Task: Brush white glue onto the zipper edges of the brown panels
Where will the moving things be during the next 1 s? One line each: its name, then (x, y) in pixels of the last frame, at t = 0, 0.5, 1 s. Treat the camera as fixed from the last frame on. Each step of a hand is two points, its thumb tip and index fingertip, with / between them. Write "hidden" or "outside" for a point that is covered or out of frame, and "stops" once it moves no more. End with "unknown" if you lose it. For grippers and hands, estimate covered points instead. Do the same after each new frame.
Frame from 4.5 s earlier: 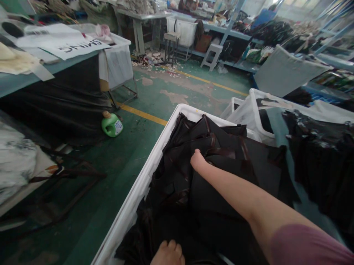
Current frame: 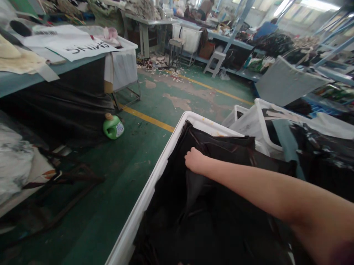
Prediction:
dark brown zippered panel: (213, 202) (194, 194) (214, 220)
right hand: (193, 166)/(192, 167) (181, 156)/(178, 154) (206, 185)/(202, 184)

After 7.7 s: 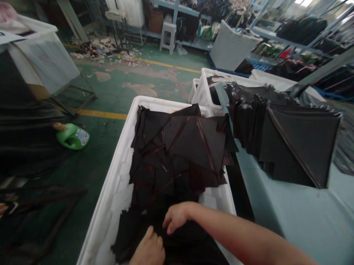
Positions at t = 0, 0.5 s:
dark brown zippered panel: (171, 236) (167, 206)
left hand: (162, 254)/(160, 254) (153, 222)/(155, 220)
right hand: (172, 229)/(166, 221) (192, 160)/(189, 154)

